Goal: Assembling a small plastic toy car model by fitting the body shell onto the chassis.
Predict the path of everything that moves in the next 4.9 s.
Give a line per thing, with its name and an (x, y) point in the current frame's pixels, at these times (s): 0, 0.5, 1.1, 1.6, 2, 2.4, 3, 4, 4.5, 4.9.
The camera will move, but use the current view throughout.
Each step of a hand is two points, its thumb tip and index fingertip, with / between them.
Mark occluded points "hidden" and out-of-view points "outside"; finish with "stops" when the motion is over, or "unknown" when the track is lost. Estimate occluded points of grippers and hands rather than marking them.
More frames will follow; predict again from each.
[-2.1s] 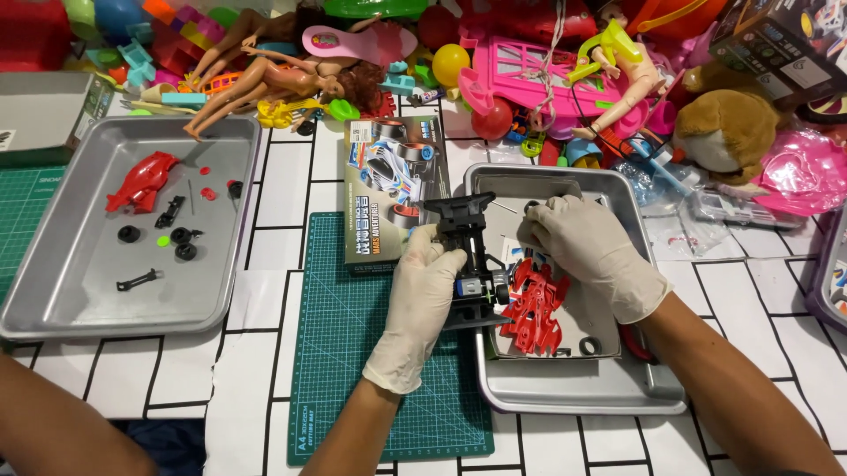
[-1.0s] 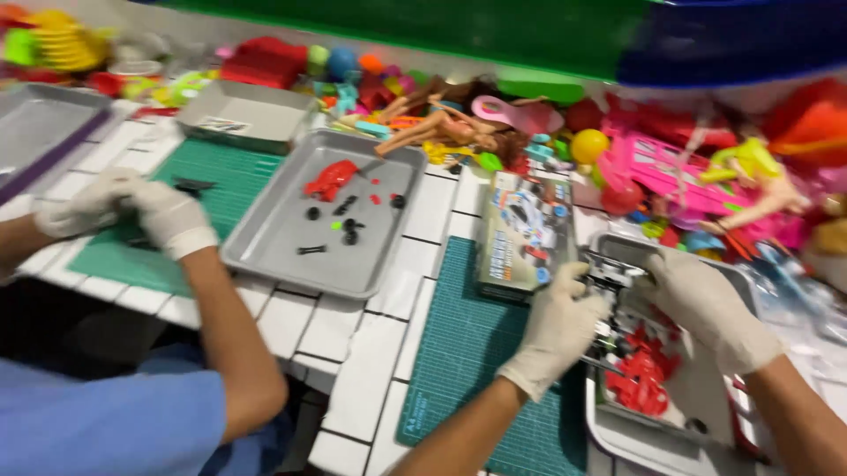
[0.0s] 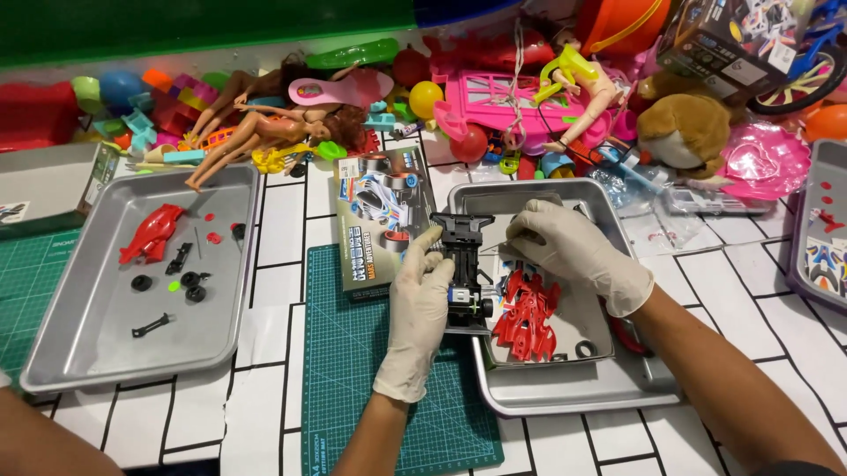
black toy car chassis: (462, 272) (462, 272) (462, 271) (464, 272) (467, 273) (470, 274) (479, 279) stops
thin metal axle rod: (494, 247) (500, 235) (500, 231) (500, 231) (497, 240) (497, 243) (500, 246) stops
left hand: (449, 266)/(438, 227) (442, 268)/(436, 230) (441, 267)/(435, 232) (445, 267)/(438, 232) (446, 268)/(441, 231) (448, 268)/(444, 232) (459, 269)/(453, 231) stops
right hand: (516, 244)/(512, 233) (514, 228)/(510, 228) (517, 221)/(515, 224) (517, 220)/(514, 221) (504, 240)/(504, 238) (499, 245)/(499, 240) (503, 245)/(501, 243) (508, 241)/(509, 247) stops

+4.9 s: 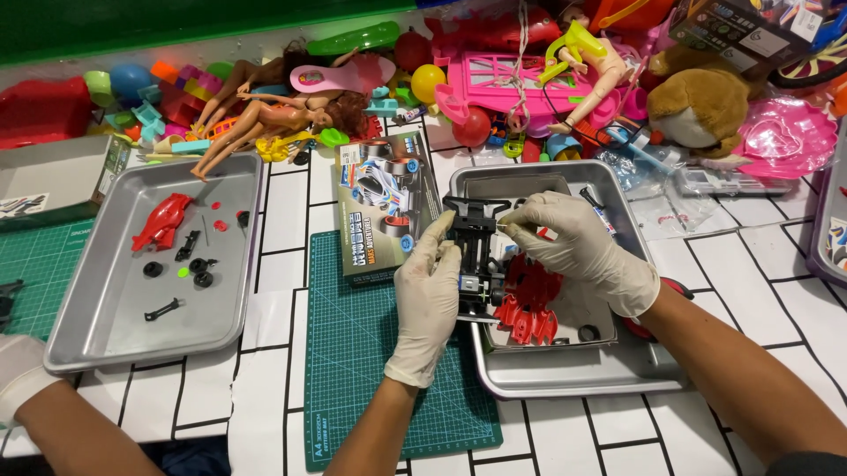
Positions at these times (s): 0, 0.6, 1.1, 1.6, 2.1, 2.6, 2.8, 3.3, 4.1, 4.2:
black toy car chassis: (474, 259) (405, 230) (383, 217) stops
left hand: (456, 252)/(451, 214) (383, 231)/(368, 202) (391, 231)/(369, 203) (400, 236)/(382, 209) (509, 293)/(512, 267) (489, 279)/(493, 254) (422, 239)/(403, 208) (422, 263)/(360, 199) (445, 264)/(420, 219) (457, 277)/(445, 233)
right hand: (509, 219)/(503, 226) (513, 214)/(510, 210) (509, 216)/(509, 210) (516, 216)/(509, 208) (532, 227)/(528, 221) (545, 240)/(538, 224) (539, 238)/(531, 221) (545, 239)/(535, 223) (533, 260)/(534, 246) (528, 273)/(532, 259)

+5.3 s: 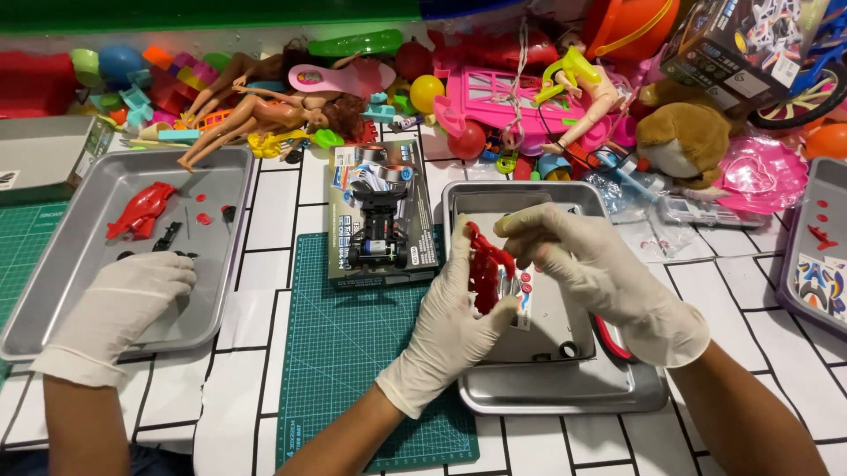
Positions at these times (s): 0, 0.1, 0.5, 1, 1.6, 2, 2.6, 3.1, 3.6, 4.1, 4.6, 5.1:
red toy car body shell: (486, 270) (471, 259) (447, 269) (445, 270) (439, 261) (451, 260) (451, 266) (451, 266) (451, 264) (456, 268) (451, 264) (450, 264)
small red plastic clip piece: (523, 248) (523, 248) (522, 245) (515, 252) (504, 263) (494, 257) (494, 265) (493, 266) hidden hidden hidden (505, 268)
left hand: (515, 296)/(460, 217) (499, 293)/(451, 218) (467, 267)/(478, 244) (452, 251)/(477, 245) (463, 257)/(463, 267) (478, 274)/(458, 231) (481, 276)/(453, 233) (491, 273)/(465, 237) (482, 279)/(462, 234) (488, 280)/(467, 239) (484, 273)/(458, 237) (494, 275)/(457, 232)
right hand: (520, 247)/(504, 230) (519, 238)/(507, 223) (537, 255)/(528, 252) (523, 261)/(516, 252) (503, 267)/(501, 261) (501, 269)/(496, 269) (497, 272)/(500, 269) (496, 273)/(494, 270) (495, 271)/(492, 270) (501, 270)/(498, 272) (493, 270)/(491, 264) (499, 270)/(508, 256)

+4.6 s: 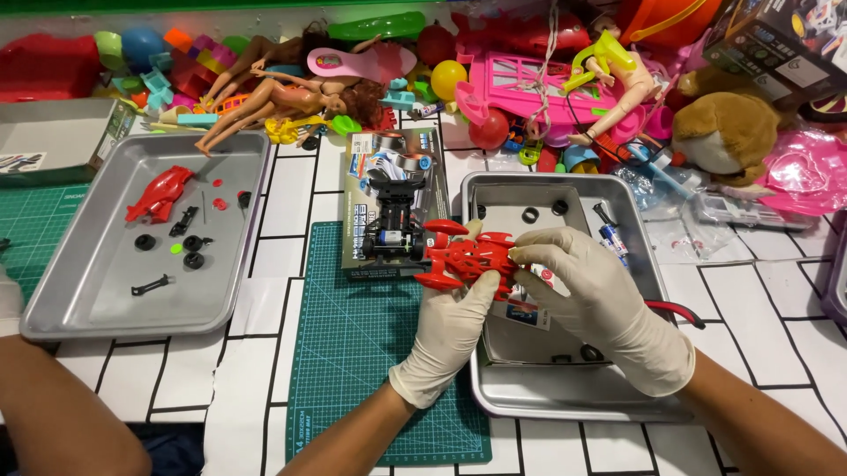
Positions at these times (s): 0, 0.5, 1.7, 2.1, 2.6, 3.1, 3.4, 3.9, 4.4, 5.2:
red toy car body shell: (467, 258) (467, 258) (489, 269) (490, 271) (485, 269) (479, 263) (479, 268) (480, 268) (512, 224) (479, 243)
small red plastic clip piece: hidden (524, 264) (552, 274) (550, 277) (550, 272) (545, 265) (545, 269) (545, 271) (547, 258) (549, 237)
left hand: (502, 268)/(476, 230) (513, 272)/(476, 225) (522, 291)/(506, 266) (525, 290)/(508, 266) (521, 289)/(506, 262) (505, 282)/(489, 254) (510, 284)/(493, 253) (517, 278)/(498, 252) (518, 285)/(492, 235) (470, 260)/(485, 235)
right hand: (512, 266)/(510, 259) (518, 266)/(529, 251) (521, 283)/(517, 230) (518, 286)/(513, 237) (520, 283)/(511, 242) (526, 276)/(513, 237) (522, 279)/(510, 244) (518, 284)/(513, 254) (543, 257)/(555, 227) (556, 243)/(543, 224)

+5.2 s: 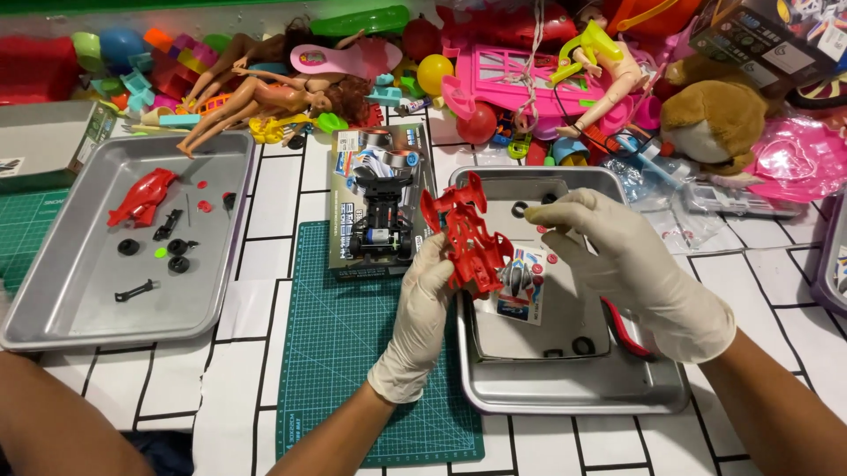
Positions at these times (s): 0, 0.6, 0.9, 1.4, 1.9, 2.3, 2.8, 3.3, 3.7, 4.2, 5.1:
black toy car chassis: (381, 217) (381, 217) (381, 217) (381, 217) (381, 217) (381, 217) (381, 217) (382, 214) (487, 235) (509, 241) (464, 253)
red toy car body shell: (467, 237) (478, 244) (479, 245) (470, 244) (480, 251) (486, 246) (505, 247) (512, 250) (503, 243) stops
left hand: (459, 254)/(473, 228) (479, 266)/(473, 235) (483, 271)/(479, 242) (457, 252)/(473, 232) (491, 259)/(491, 235) (477, 262)/(481, 273) (398, 268)/(374, 199) (402, 272)/(387, 218) (491, 306)/(482, 234) (505, 316)/(467, 211) (468, 254)/(470, 243)
right hand: (545, 235)/(532, 216) (534, 271)/(536, 258) (537, 271)/(532, 254) (533, 268)/(535, 259) (531, 250)/(511, 247) (533, 238)/(528, 229) (546, 241)/(542, 229) (543, 241)/(544, 225) (533, 247)/(509, 232) (533, 246)/(537, 261) (507, 299)/(506, 274)

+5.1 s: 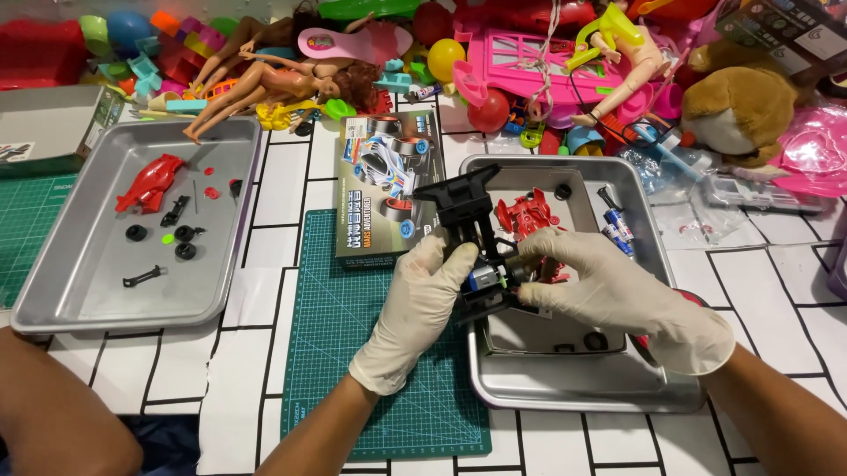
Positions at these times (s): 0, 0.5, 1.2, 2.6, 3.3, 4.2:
black toy car chassis: (474, 245) (472, 244) (470, 248) (466, 244) (449, 235) (446, 236)
left hand: (477, 245)/(479, 234) (477, 247)/(475, 228) (475, 242)/(475, 221) (471, 244)/(468, 242) (463, 230)/(453, 205) (460, 234)/(437, 194)
right hand: (517, 293)/(516, 266) (523, 272)/(507, 245) (516, 278)/(510, 277) (518, 255)/(513, 283) (523, 287)/(523, 230) (517, 265)/(510, 227)

